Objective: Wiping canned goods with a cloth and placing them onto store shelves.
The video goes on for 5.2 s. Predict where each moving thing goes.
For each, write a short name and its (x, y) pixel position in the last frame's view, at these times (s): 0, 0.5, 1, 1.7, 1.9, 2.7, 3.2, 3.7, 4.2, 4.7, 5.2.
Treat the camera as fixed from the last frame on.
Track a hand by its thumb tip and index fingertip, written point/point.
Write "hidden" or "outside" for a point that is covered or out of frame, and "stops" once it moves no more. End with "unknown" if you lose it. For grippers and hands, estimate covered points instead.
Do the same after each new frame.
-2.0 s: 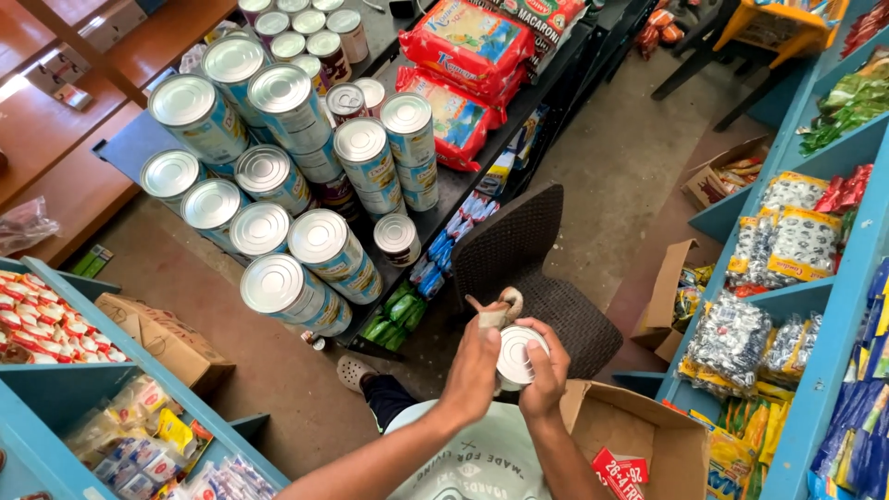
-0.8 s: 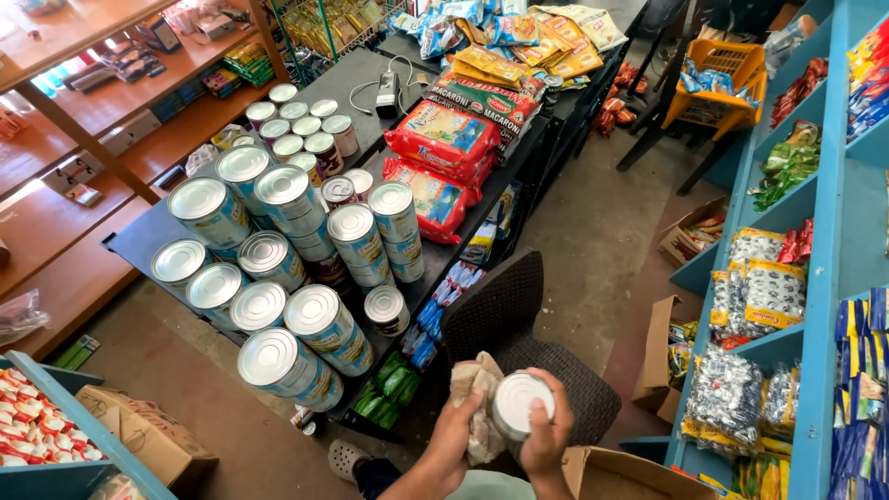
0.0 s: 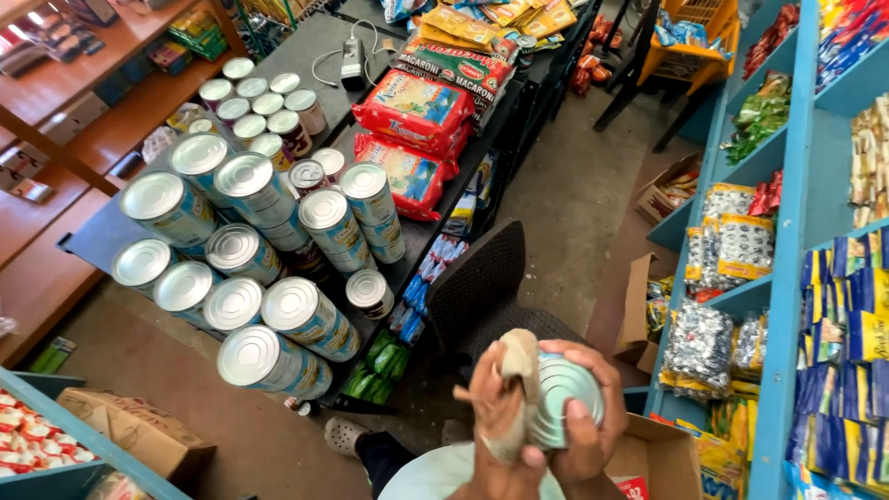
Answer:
beige wiping cloth: (514, 389) (512, 400) outside outside outside (432, 493) (459, 485) (406, 457) (418, 464) (400, 467) (412, 457)
blue and white milk can: (564, 401) (552, 448) outside outside outside (497, 486) (521, 469) (493, 470) (475, 476) (463, 486) (462, 475)
left hand: (530, 448)/(516, 359) (503, 457)/(505, 360) outside/(421, 497) outside outside/(440, 477) outside/(450, 480) outside/(469, 480) (397, 464)/(411, 437) (423, 482)/(425, 442) (403, 483)/(409, 450) (432, 485)/(410, 447)
right hand: (571, 410)/(567, 354) (563, 453)/(558, 396) outside/(484, 449) outside/(466, 485) outside/(486, 462) (521, 475)/(495, 425) (544, 445)/(512, 412) (517, 455)/(488, 417) (489, 476)/(472, 425) (480, 478)/(458, 435) (478, 469)/(454, 428)

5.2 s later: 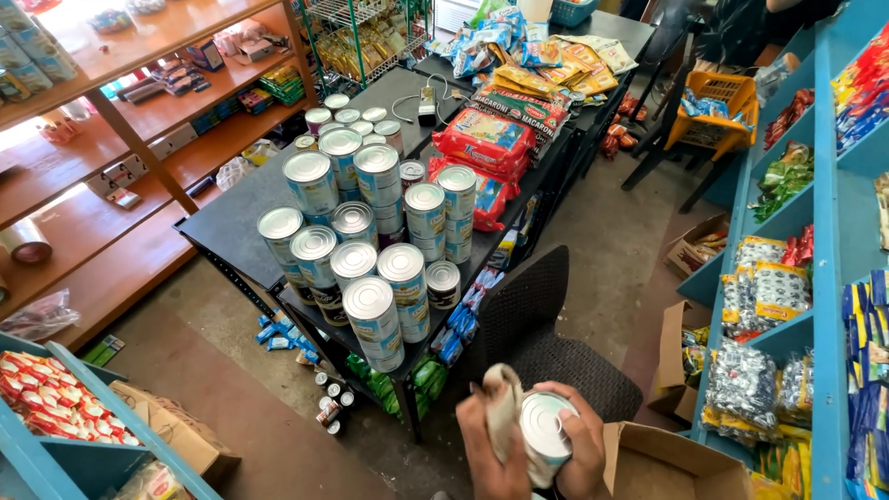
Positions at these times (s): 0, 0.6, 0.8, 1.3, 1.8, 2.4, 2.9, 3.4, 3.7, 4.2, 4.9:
beige wiping cloth: (503, 406) (494, 377) (499, 377) (496, 392) (463, 399) (441, 404) (452, 435) (461, 428) (471, 434) (469, 422) (469, 407)
blue and white milk can: (546, 431) (541, 426) (544, 426) (547, 436) (504, 427) (492, 414) (511, 443) (511, 452) (517, 424) (514, 418) (512, 428)
left hand: (523, 431)/(501, 398) (506, 401)/(502, 374) (509, 400)/(504, 374) (495, 408)/(496, 382) (463, 410)/(470, 378) (450, 421)/(438, 384) (462, 458)/(453, 405) (468, 450)/(461, 398) (494, 464)/(460, 409) (491, 456)/(438, 408) (476, 431)/(474, 383)
right hand: (563, 423)/(537, 390) (555, 421)/(539, 384) (557, 421)/(541, 383) (562, 431)/(548, 393) (517, 405)/(504, 380) (511, 430)/(506, 372) (525, 439)/(505, 397) (526, 439)/(501, 410) (535, 413)/(512, 386) (534, 399)/(513, 382) (528, 403)/(502, 391)

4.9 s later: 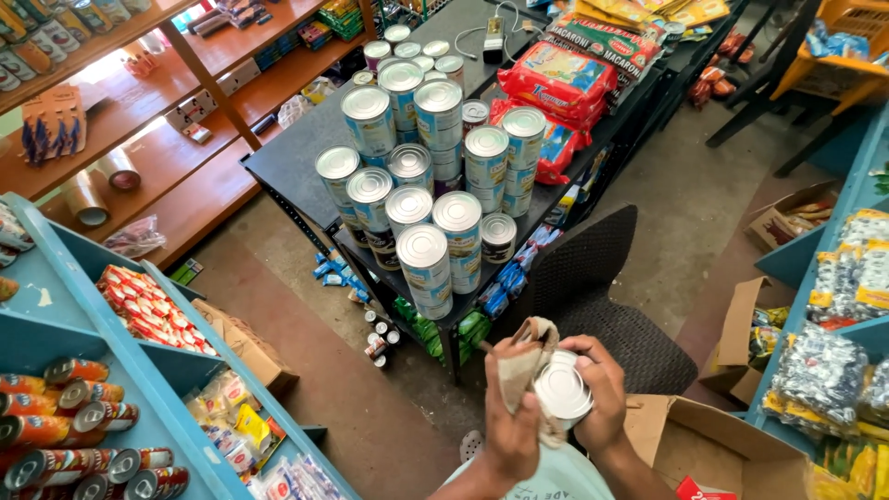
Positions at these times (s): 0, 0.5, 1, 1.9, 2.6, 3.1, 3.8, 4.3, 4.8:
beige wiping cloth: (522, 364) (505, 342) (482, 346) (533, 395) (547, 362) (537, 337) (540, 389) (535, 350) (544, 345)
blue and white milk can: (563, 387) (542, 387) (530, 371) (579, 434) (574, 426) (567, 391) (591, 371) (570, 402) (564, 414)
left hand: (528, 389)/(528, 341) (500, 360)/(520, 336) (484, 368)/(496, 336) (544, 447)/(522, 354) (538, 404)/(545, 339) (522, 363)/(556, 332) (574, 428)/(562, 389) (535, 388)/(548, 326) (529, 369)/(558, 349)
right hand: (583, 365)/(555, 351) (569, 368)/(550, 348) (546, 403)/(556, 340) (606, 426)/(568, 381) (596, 414)/(565, 374) (587, 370)/(558, 351) (615, 375)/(593, 330) (583, 402)/(563, 359) (581, 403)/(559, 370)

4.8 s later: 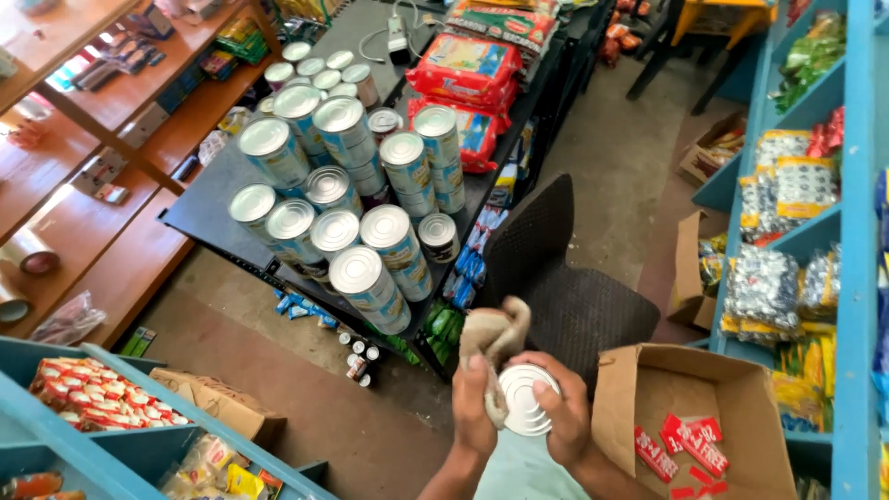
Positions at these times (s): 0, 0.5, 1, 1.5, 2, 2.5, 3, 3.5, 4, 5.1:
beige wiping cloth: (492, 339) (479, 346) (458, 366) (478, 255) (511, 226) (486, 226) (565, 182) (537, 181) (527, 222) (555, 216)
blue and white milk can: (526, 399) (519, 397) (507, 361) (528, 296) (551, 233) (526, 243) (606, 191) (576, 217) (577, 226) (533, 225)
left hand: (481, 366)/(507, 338) (474, 377)/(491, 340) (490, 395)/(473, 353) (498, 280)/(480, 255) (509, 248)/(523, 238) (490, 245)/(508, 236) (598, 202)/(564, 175) (540, 181)/(539, 190) (537, 227)/(540, 220) (517, 219)/(517, 228)
right hand: (539, 384)/(514, 357) (529, 386)/(507, 361) (520, 354)/(497, 330) (538, 284)/(513, 271) (548, 218)/(523, 228) (557, 227)/(545, 194) (617, 182)/(589, 170) (589, 203)/(555, 196) (595, 204)/(568, 206) (568, 245)/(556, 220)

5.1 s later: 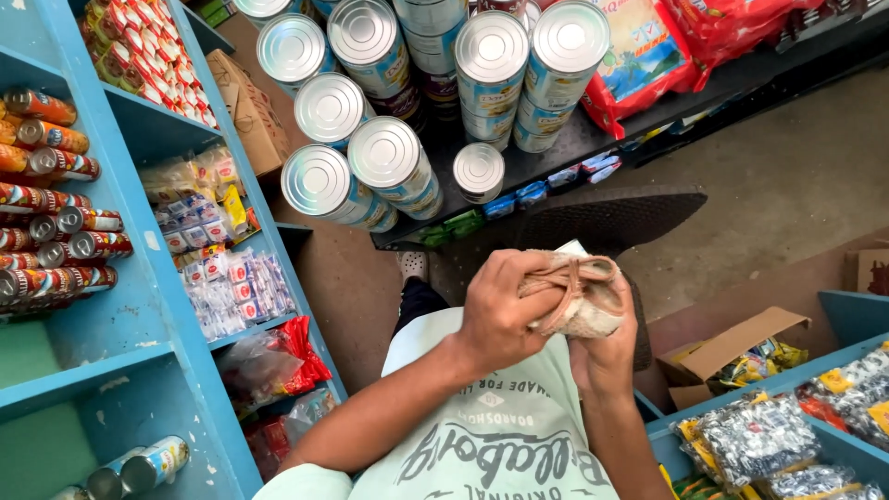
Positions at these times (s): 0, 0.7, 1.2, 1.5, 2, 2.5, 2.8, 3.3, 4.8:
beige wiping cloth: (581, 296) (562, 248) (562, 295) (510, 286) (272, 323) (77, 465) outside outside outside
blue and white milk can: (572, 256) (564, 303) (605, 327) (583, 312) (476, 300) (268, 358) (225, 400) outside outside
left hand: (538, 261)/(531, 266) (549, 255)/(544, 256) (564, 322)/(553, 296) (505, 310)/(496, 295) (272, 336)/(279, 313) (110, 495)/(88, 444) outside/(100, 499) outside outside
right hand: (577, 316)/(604, 268) (549, 327)/(581, 275) (634, 315)/(607, 275) (605, 301)/(575, 270) (451, 294)/(418, 276) (204, 430)/(156, 361) (164, 482)/(86, 443) outside outside

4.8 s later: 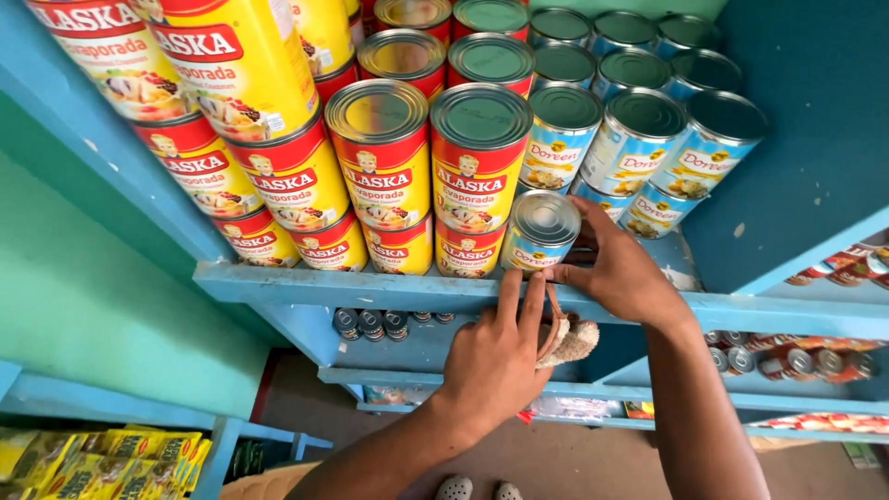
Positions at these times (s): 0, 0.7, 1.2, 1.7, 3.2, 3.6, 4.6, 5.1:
beige wiping cloth: (567, 337) (553, 483) outside outside outside hidden outside outside
blue and white milk can: (539, 233) (525, 245) hidden hidden hidden hidden hidden hidden
left hand: (546, 352)/(533, 273) (548, 493)/(566, 465) outside outside outside outside outside outside
right hand: (551, 281)/(562, 200) (584, 480)/(598, 455) outside outside outside outside outside outside

